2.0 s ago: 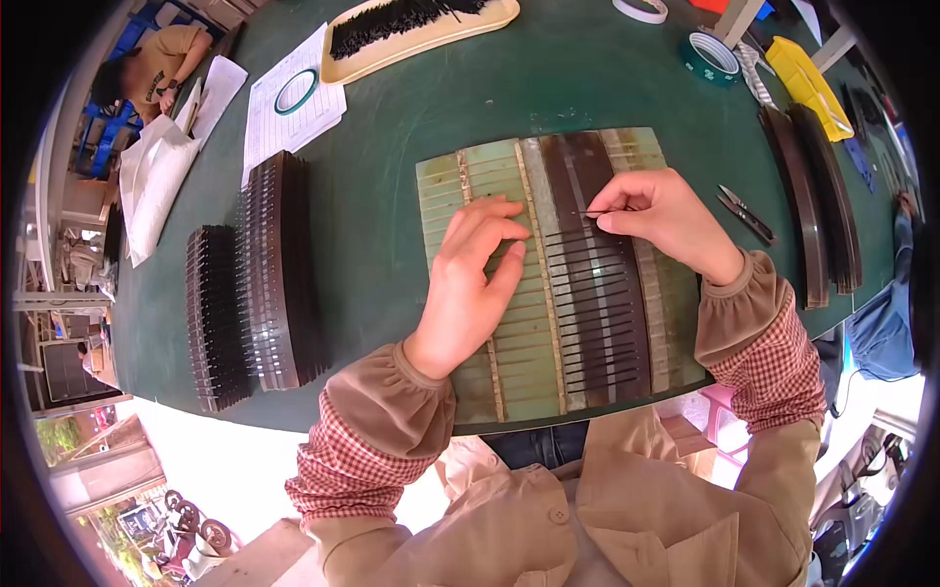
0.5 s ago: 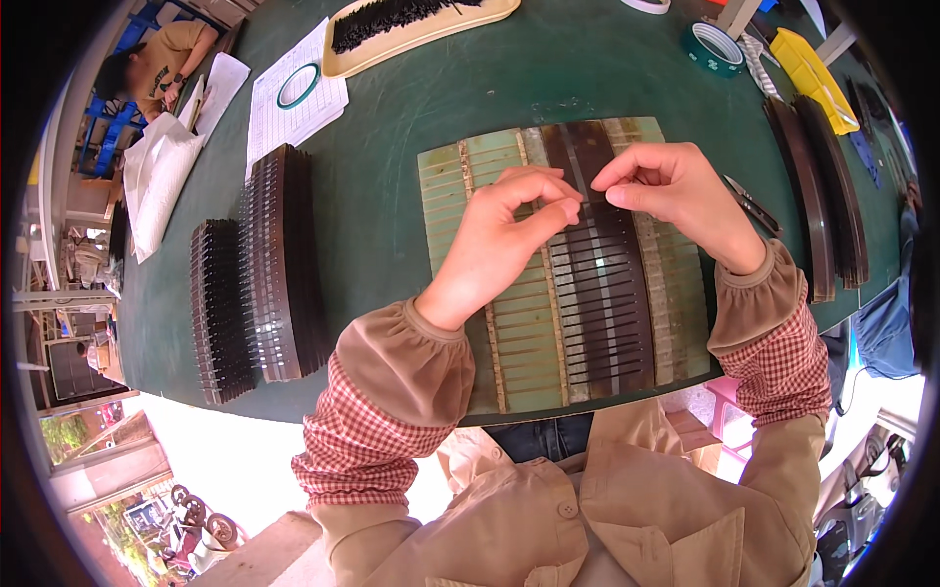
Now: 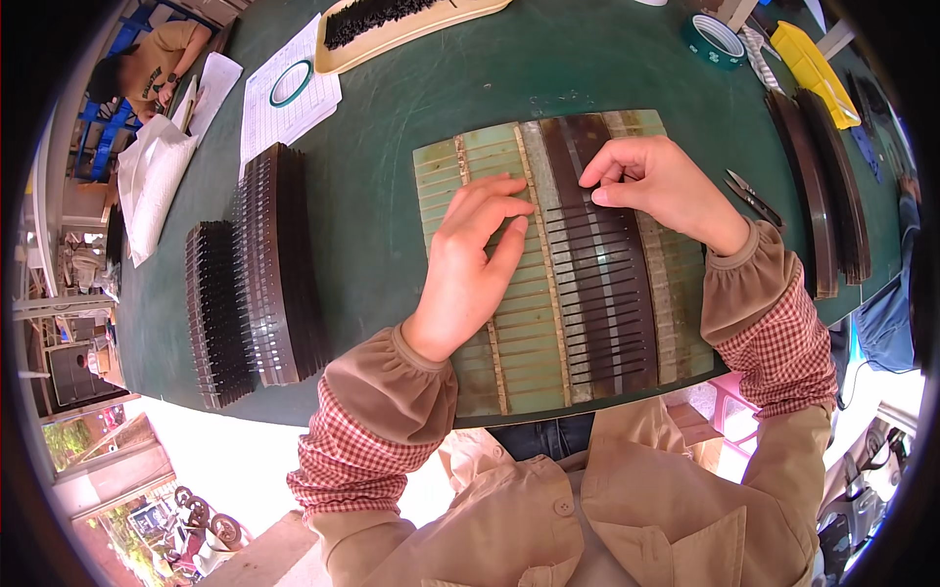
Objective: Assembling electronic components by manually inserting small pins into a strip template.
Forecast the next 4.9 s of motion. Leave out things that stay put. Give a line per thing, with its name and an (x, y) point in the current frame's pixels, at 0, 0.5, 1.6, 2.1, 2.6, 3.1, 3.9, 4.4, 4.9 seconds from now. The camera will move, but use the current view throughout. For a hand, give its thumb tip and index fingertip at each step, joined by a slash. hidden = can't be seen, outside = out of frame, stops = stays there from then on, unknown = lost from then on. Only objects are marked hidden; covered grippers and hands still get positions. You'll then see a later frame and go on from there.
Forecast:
left hand: (519, 224)/(525, 210) (522, 238)/(547, 211) (519, 206)/(526, 192) (520, 222)/(535, 197) (513, 239)/(550, 195) (505, 243)/(543, 207) (498, 219)/(492, 217) (468, 210)/(465, 202) (455, 208)/(442, 183)
right hand: (598, 196)/(591, 188) (595, 196)/(586, 184) (596, 182)/(584, 163) (588, 188)/(577, 165) (632, 152)/(632, 145) (640, 153)/(633, 143) (877, 194)/(875, 179) unknown

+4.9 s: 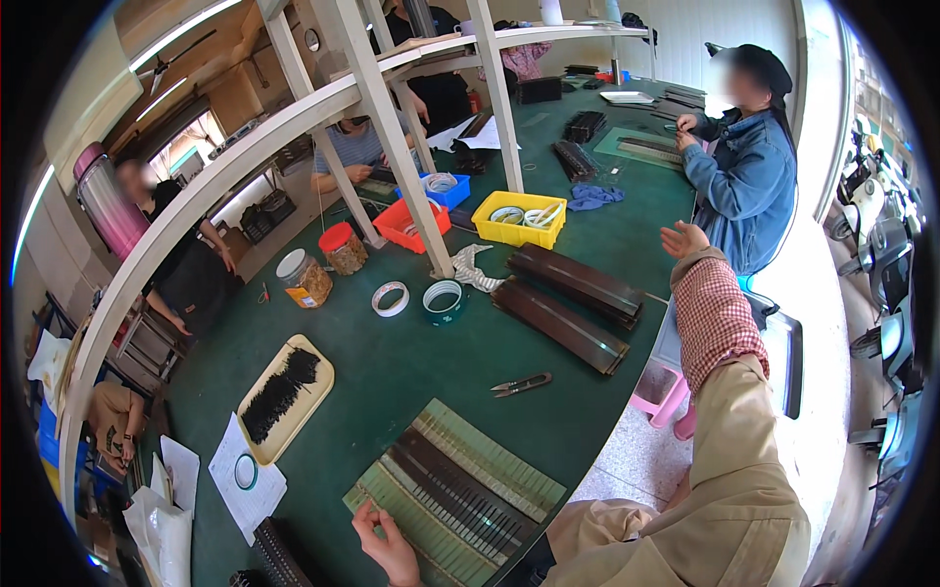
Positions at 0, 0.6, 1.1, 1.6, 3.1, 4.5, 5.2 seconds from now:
left hand: (380, 515)/(366, 507) (383, 513)/(368, 504) (375, 518)/(361, 513) (374, 522)/(362, 516) (366, 524)/(351, 516) stops
right hand: (680, 215)/(672, 221) (658, 175)/(655, 170) (658, 195)/(652, 194) (664, 216)/(659, 214) (662, 183)/(662, 185) (667, 228)/(665, 228) (659, 244)/(657, 243)

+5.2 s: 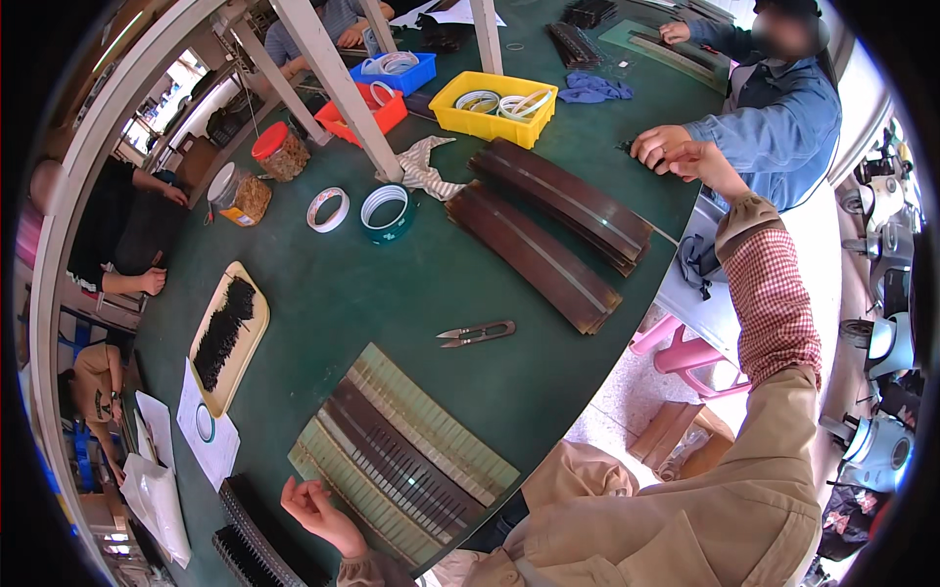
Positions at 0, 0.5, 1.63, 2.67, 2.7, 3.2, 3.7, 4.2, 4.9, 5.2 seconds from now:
bundle of black pins: (632, 147) (632, 147) (659, 150) (508, 111) (467, 111) (315, 353) stops
small bunch of black pins: hidden hidden hidden hidden hidden hidden hidden (305, 315) (369, 271) (357, 248)
left hand: (308, 489)/(294, 478) (307, 489)/(293, 480) (308, 488)/(293, 479) (272, 448)/(254, 432) (288, 451)/(269, 435) (332, 471)/(313, 462) (334, 474)/(316, 462) (331, 473)/(314, 461) (327, 474)/(311, 462) (326, 468)/(309, 455)
right hand: (670, 164)/(667, 161) (659, 157)/(660, 140) (650, 137)/(645, 142) (531, 99)/(519, 102) (487, 114)/(480, 119) (332, 346)/(318, 338) (323, 342)/(320, 337) (309, 318)/(310, 319) (361, 257)/(353, 260) (349, 249)/(340, 252)

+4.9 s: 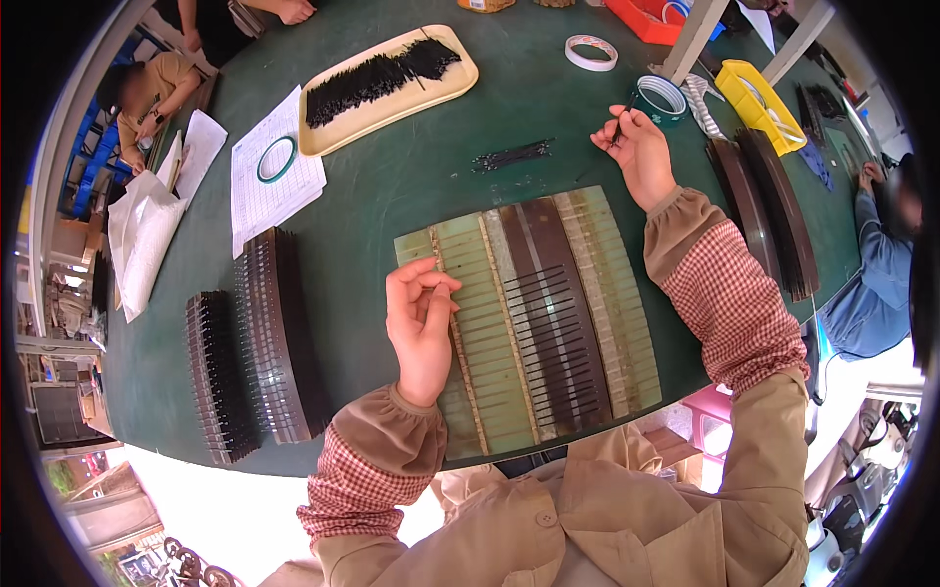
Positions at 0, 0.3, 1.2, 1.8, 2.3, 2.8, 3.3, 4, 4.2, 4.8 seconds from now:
small bunch of black pins: (618, 129) (620, 103) (589, 191) (647, 159) (646, 176) (544, 255) (558, 241) (559, 236) (559, 237) (567, 231)
left hand: (440, 288)/(433, 263) (447, 280)/(439, 254) (585, 221)/(584, 261) (560, 252)/(562, 265) (500, 282)/(504, 292) (513, 279)/(509, 274) (503, 285)/(498, 281) (480, 288)/(484, 275) (481, 289)/(485, 277) (491, 301)/(505, 271)
right hand: (623, 112)/(609, 109) (612, 97)/(600, 93) (598, 192)/(580, 202) (643, 169)/(637, 165) (637, 162)/(621, 161) (534, 269)/(538, 276) (546, 263)/(545, 260) (547, 255)/(547, 248) (546, 257)/(544, 248) (561, 243)/(569, 235)

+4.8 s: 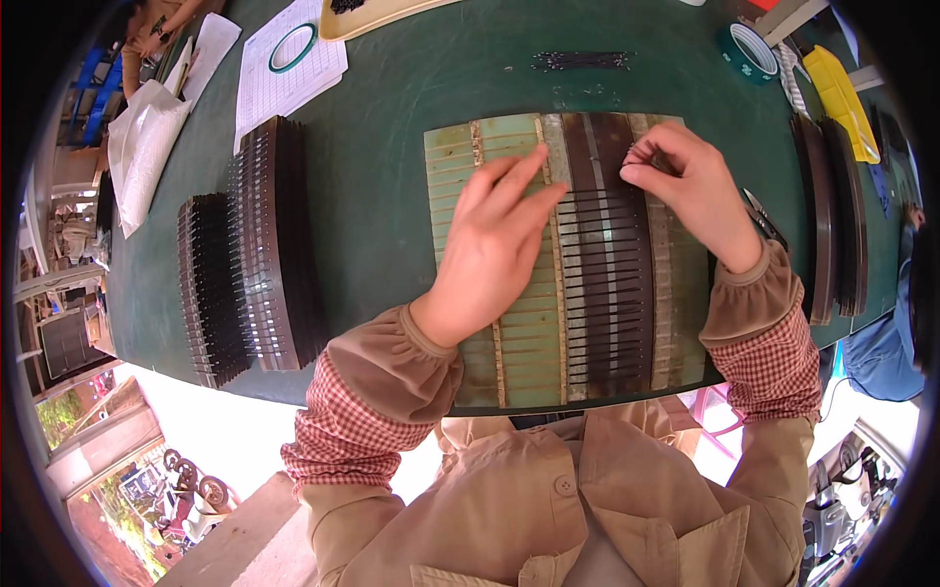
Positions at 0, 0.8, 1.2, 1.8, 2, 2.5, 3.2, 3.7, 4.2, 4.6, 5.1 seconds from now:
small bunch of black pins: (640, 158) (624, 156) (621, 165) (625, 144) (620, 140) (629, 144) (629, 155) (624, 154) (624, 137) (611, 143) (609, 145)
thin black pin: hidden hidden hidden hidden hidden hidden hidden (598, 171) (576, 161) (572, 163) hidden
left hand: (537, 222)/(560, 189) (527, 195)/(534, 179) (527, 216)/(559, 183) (572, 172)/(572, 176) (567, 172)/(570, 175) (529, 181)/(534, 167) (524, 207)/(558, 174) (582, 178)/(575, 168) (539, 171)/(542, 159) (530, 174)/(535, 160) (528, 192)/(559, 166)
right hand: (632, 171)/(641, 163) (604, 174)/(601, 165) (610, 168)/(613, 156) (608, 167)/(601, 163) (602, 168)/(597, 161) (609, 161)/(611, 154) (614, 164)/(614, 152) (607, 173)/(599, 175) (610, 153)/(609, 153) (598, 156)/(596, 146) (597, 154)/(597, 140)

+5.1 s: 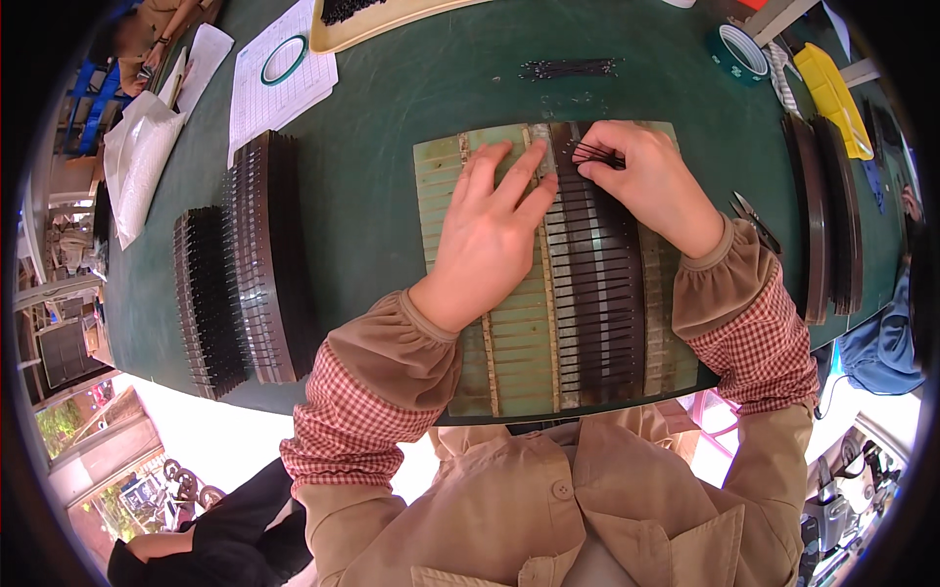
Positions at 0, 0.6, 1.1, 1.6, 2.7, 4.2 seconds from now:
small bunch of black pins: (598, 154) (598, 147) (598, 143) (614, 129) (640, 67) (870, 245)
left hand: (517, 204)/(548, 178) (542, 175)/(534, 165) (515, 177)/(519, 166) (519, 203)/(547, 172) (511, 184)/(525, 154) (462, 186)/(473, 153)
right hand: (586, 164)/(586, 150) (596, 164)/(589, 164) (590, 157)/(585, 144) (615, 142)/(603, 135) (620, 76)/(616, 73) (867, 244)/(870, 247)

